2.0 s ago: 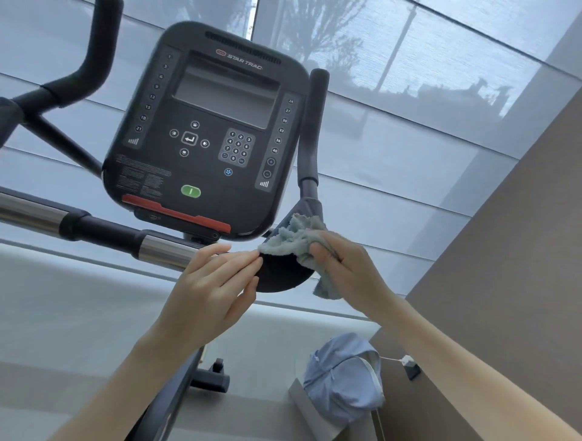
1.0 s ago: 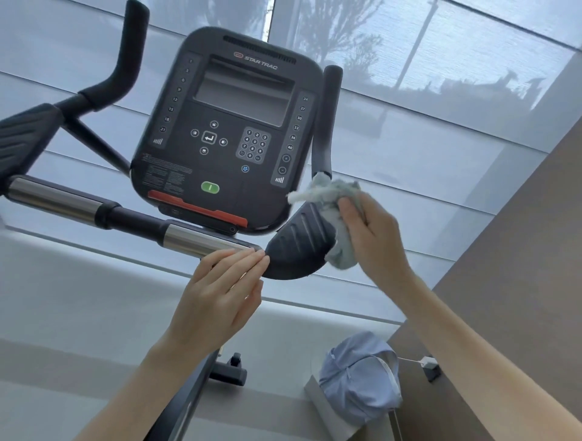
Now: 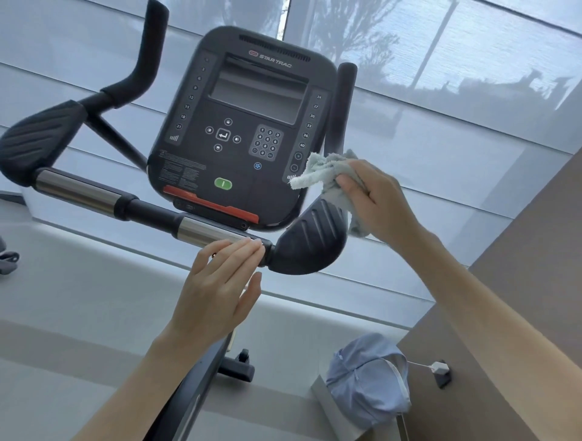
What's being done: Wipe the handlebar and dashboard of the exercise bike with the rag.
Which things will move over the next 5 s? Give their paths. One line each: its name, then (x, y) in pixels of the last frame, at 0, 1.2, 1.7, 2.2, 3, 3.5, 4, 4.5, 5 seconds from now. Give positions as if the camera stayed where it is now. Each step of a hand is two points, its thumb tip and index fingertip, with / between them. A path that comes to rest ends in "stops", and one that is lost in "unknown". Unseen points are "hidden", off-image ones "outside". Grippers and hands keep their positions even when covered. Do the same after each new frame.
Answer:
light blue-green rag: (329, 177) (323, 177) (290, 218) (309, 188) (334, 230) (323, 235) (288, 274) (355, 178) (312, 215)
left hand: (258, 266)/(259, 246) (262, 247)/(264, 247) (259, 252)/(262, 251) (256, 256)/(261, 252) (264, 275)/(262, 254) (279, 293)/(278, 260) (250, 299)/(246, 261) (271, 274)/(266, 240) (262, 284)/(268, 252)
right hand: (340, 177)/(326, 175) (332, 167)/(324, 172) (292, 214)/(288, 220) (315, 184)/(304, 183) (353, 238)/(338, 228) (330, 249)/(323, 235) (281, 304)/(277, 287) (359, 191)/(354, 177) (320, 230)/(304, 221)

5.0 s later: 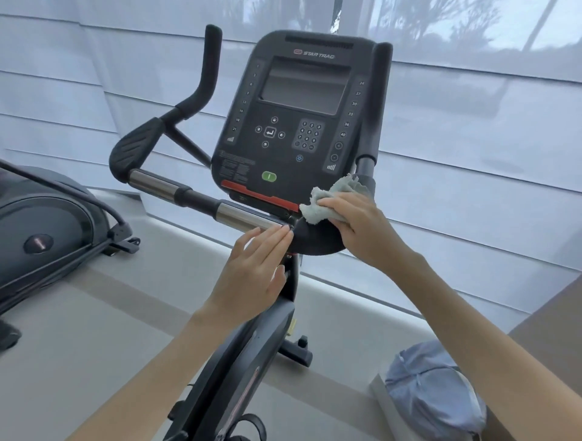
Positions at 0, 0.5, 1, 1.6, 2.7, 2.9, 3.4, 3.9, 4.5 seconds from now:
light blue-green rag: (329, 200) (307, 176) (268, 214) (251, 219) (216, 209) (238, 218) (239, 210) (251, 217) (227, 208)
left hand: (280, 261)/(287, 233) (205, 232)/(206, 199) (201, 226)/(207, 199) (195, 220)/(207, 197) (182, 232)/(182, 201) (189, 233)/(191, 201) (184, 230)/(192, 199) (183, 227)/(194, 202) (180, 221)/(193, 202)
right hand: (336, 214)/(322, 206) (317, 187)/(307, 171) (265, 213)/(272, 217) (224, 192)/(216, 191) (210, 211)/(228, 192) (237, 211)/(263, 209) (224, 207)/(242, 198) (243, 212)/(261, 203) (208, 199)/(223, 191)

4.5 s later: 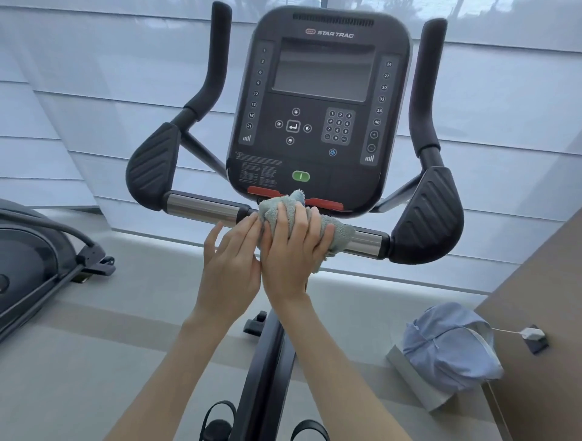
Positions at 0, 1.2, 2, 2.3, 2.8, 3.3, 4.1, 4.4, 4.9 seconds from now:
light blue-green rag: (298, 224) (307, 229) (299, 224) (347, 233) (297, 225) (348, 233) (365, 235) (408, 245) (460, 380)
left hand: (251, 248)/(258, 222) (255, 256)/(260, 221) (256, 256)/(260, 221) (265, 250)/(260, 220) (262, 249)/(259, 221) (264, 250)/(259, 220) (258, 256)/(259, 220) (279, 282)/(274, 240) (364, 438)/(351, 390)
right hand: (276, 216)/(288, 204) (307, 216)/(320, 216) (291, 218)/(302, 211) (341, 234)/(352, 216) (283, 219)/(294, 210) (336, 229)/(348, 213) (391, 246)/(373, 226) (438, 272)/(424, 243) (469, 395)/(457, 363)

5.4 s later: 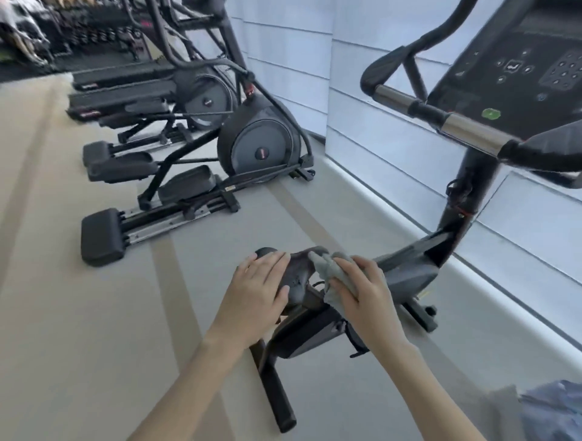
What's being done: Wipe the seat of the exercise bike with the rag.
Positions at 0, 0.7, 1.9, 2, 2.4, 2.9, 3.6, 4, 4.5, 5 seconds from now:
light blue-green rag: (333, 276) (210, 299) (293, 262) (292, 267) (296, 261) (316, 248) (292, 269) (317, 251) (310, 264) (296, 284)
left hand: (285, 285)/(285, 258) (151, 299)/(167, 273) (269, 257)/(280, 253) stops
right hand: (335, 281)/(335, 262) (208, 309)/(212, 291) (284, 272)/(296, 266) (282, 276)/(296, 270) (288, 266)/(304, 262) (316, 244)/(328, 244) (286, 272)/(303, 266) (318, 245)/(332, 244) (309, 259)/(328, 266) (291, 283)/(310, 282)

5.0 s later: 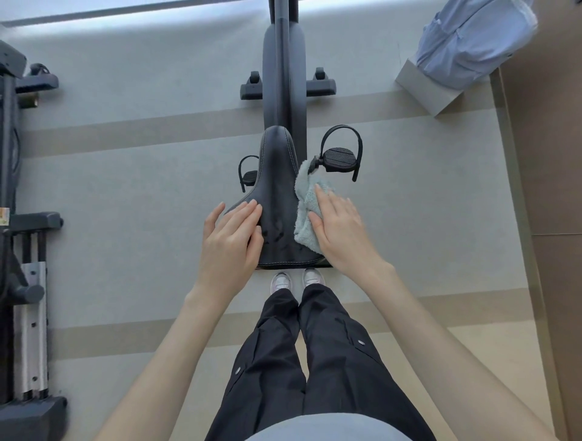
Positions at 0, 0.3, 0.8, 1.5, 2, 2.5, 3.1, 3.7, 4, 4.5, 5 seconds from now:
light blue-green rag: (311, 206) (281, 166) (290, 175) (280, 176) (287, 169) (322, 219) (309, 213) (305, 233) (306, 215) (278, 152) (302, 225)
left hand: (253, 225)/(256, 207) (253, 224)/(256, 206) (254, 227)/(255, 207) (255, 229)/(256, 206) (254, 227)/(256, 207) (245, 227)/(254, 209) (238, 226)/(253, 212) (251, 206)/(266, 189) (247, 185)/(266, 172) (220, 139)/(246, 127) (253, 187)/(279, 180)
right hand: (311, 212)/(316, 184) (271, 171)/(291, 136) (286, 179)/(301, 148) (272, 184)/(287, 145) (283, 170)/(297, 138) (323, 223)/(343, 203) (305, 208)/(336, 198) (286, 237)/(316, 221) (286, 202)/(315, 183) (268, 133)/(294, 121) (290, 229)/(323, 221)

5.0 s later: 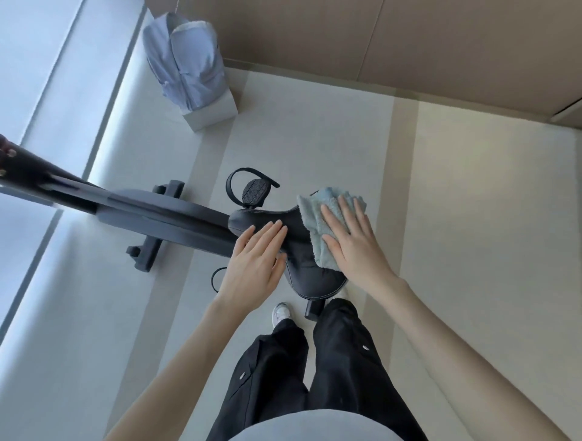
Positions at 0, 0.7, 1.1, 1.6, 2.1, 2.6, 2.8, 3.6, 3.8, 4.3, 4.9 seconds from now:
light blue-green rag: (326, 224) (329, 204) (336, 248) (321, 243) (312, 248) (326, 231) (322, 201) (332, 241) (324, 208) (334, 215) (305, 241)
left hand: (281, 254)/(280, 230) (288, 247)/(285, 230) (265, 245)/(269, 228) (235, 246)/(245, 228) (239, 248)/(249, 225) (260, 253)/(273, 234) (262, 250)/(273, 234) (260, 253)/(272, 234) (258, 253)/(272, 234) (258, 254)/(271, 235) (235, 253)/(247, 228)
right hand: (326, 234)/(327, 205) (329, 201)/(331, 181) (329, 261)/(344, 234) (301, 248)/(318, 223) (289, 260)/(302, 232) (313, 238)/(332, 216) (321, 193)/(329, 179) (321, 246)/(343, 227) (310, 207)/(327, 186) (332, 215)/(355, 199) (272, 238)/(287, 208)

